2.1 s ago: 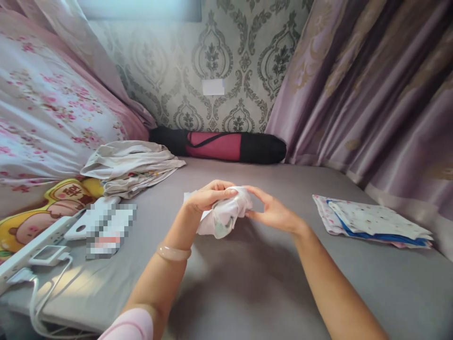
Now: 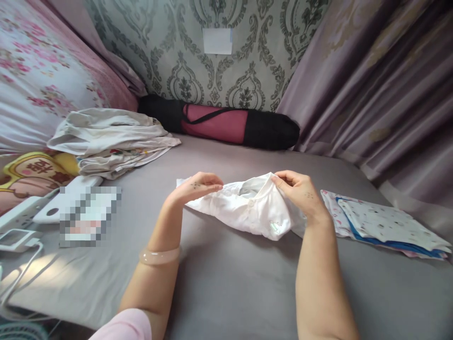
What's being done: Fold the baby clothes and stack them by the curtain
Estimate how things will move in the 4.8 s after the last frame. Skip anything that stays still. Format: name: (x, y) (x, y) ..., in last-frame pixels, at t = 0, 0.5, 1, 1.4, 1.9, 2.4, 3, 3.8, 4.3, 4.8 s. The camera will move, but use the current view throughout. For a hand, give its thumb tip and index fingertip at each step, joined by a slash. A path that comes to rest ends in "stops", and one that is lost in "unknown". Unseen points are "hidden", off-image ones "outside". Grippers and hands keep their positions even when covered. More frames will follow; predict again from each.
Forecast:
white long-sleeved baby shirt with bear print: (244, 208) (248, 211) (248, 211) (248, 209) (249, 208) (260, 196) (249, 201) (256, 196) (246, 178) (247, 189)
left hand: (223, 188)/(224, 189) (233, 199)/(235, 197) (231, 195)/(231, 196) (227, 182)/(225, 184) (231, 178)/(228, 182) (230, 147)/(225, 147) (217, 108)/(213, 112) (237, 118)/(232, 122) (225, 115)/(222, 118) (230, 119)/(226, 121)
right hand: (273, 178)/(270, 179) (269, 182)/(268, 184) (273, 182)/(272, 184) (276, 182)/(275, 183) (276, 182)/(274, 185) (305, 167)/(296, 163) (324, 155)/(308, 153) (323, 157)/(307, 155) (312, 129)/(299, 136) (315, 144)/(297, 150)

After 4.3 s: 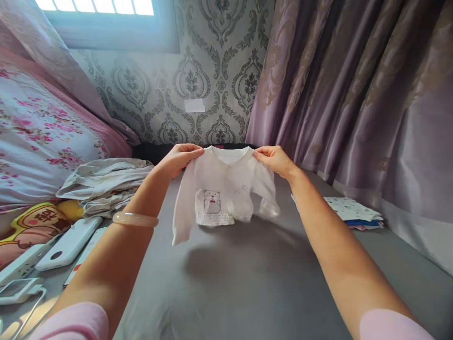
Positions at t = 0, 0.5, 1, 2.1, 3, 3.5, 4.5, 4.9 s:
white long-sleeved baby shirt with bear print: (225, 187) (226, 192) (231, 178) (224, 252) (223, 222) stops
left hand: (205, 151)/(204, 153) (208, 153)/(207, 154) (205, 147)/(204, 151) (208, 202)/(207, 206) (212, 187)/(208, 192) (212, 187)/(210, 189) (211, 186)/(208, 189) (231, 190)/(234, 192)
right hand: (251, 152)/(251, 156) (251, 159)/(249, 164) (258, 149)/(256, 153) (244, 202)/(244, 205) (236, 187)/(235, 190) (234, 187)/(234, 188) (245, 182)/(243, 185) (271, 210)/(278, 214)

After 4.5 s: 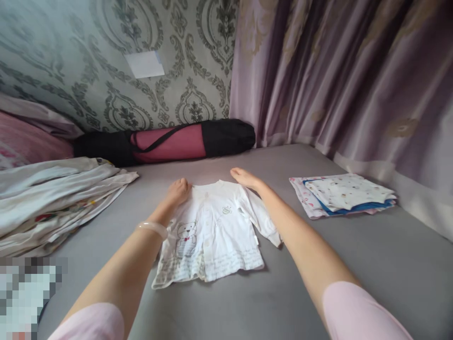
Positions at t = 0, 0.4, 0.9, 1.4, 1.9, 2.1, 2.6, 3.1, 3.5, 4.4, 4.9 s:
left hand: (190, 183)/(187, 187) (216, 186)/(220, 186) (235, 192)/(237, 188) (245, 198)/(241, 186) (246, 200)/(241, 186) (244, 200)/(241, 187) (247, 200)/(241, 187) (251, 203)/(242, 188) (251, 204)/(242, 187) (231, 192)/(228, 180) (153, 231)/(143, 238)
right hand: (232, 173)/(230, 176) (267, 206)/(276, 211) (277, 203)/(279, 201) (288, 201)/(286, 199) (266, 196)/(260, 193) (244, 201)/(245, 192) (273, 201)/(270, 194) (291, 197)/(292, 195) (297, 199)/(294, 196) (251, 203)/(251, 192) (211, 193)/(219, 183)

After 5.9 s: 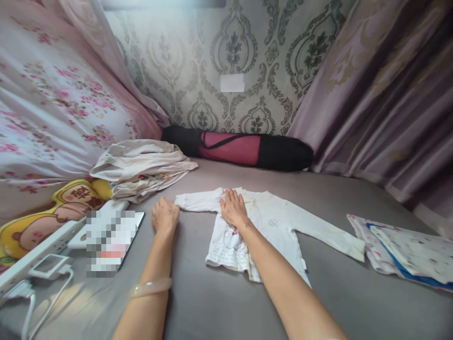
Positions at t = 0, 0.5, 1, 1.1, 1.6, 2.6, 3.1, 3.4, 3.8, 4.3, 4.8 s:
left hand: (173, 201)/(167, 197) (179, 188)/(177, 190) (175, 193)/(173, 193) (173, 193)/(171, 193) (223, 199)/(225, 193) (197, 198)/(196, 194) (192, 196)/(191, 190) (197, 210)/(192, 208) (217, 267)/(207, 236) (214, 256)/(213, 247) (206, 250)/(210, 241)

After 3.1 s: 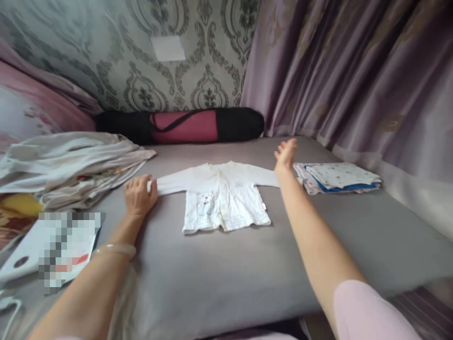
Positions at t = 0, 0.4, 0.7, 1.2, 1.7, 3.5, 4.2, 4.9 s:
left hand: (157, 184)/(154, 178) (165, 195)/(160, 195) (195, 234)/(182, 215) (191, 227)/(189, 221) (183, 225)/(186, 218) (274, 223)/(270, 224) (228, 202)/(232, 203) (185, 218)/(183, 222)

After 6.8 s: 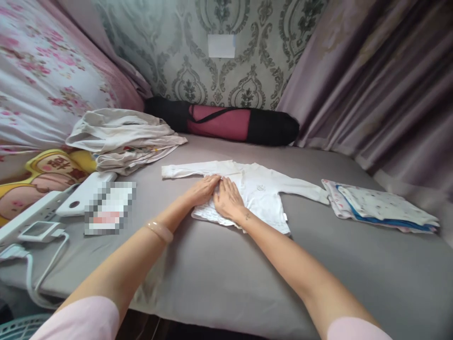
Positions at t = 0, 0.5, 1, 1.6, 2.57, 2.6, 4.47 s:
left hand: (214, 188)/(221, 180) (220, 188)/(223, 185) (247, 240)/(244, 234) (247, 222)/(244, 228) (254, 187)/(254, 180) (254, 187)/(254, 180) (268, 179)/(272, 174)
right hand: (215, 194)/(220, 181) (211, 289)/(197, 268) (286, 232)/(282, 234) (298, 234)/(285, 234) (254, 206)/(254, 190) (254, 208)/(253, 192) (324, 186)/(326, 187)

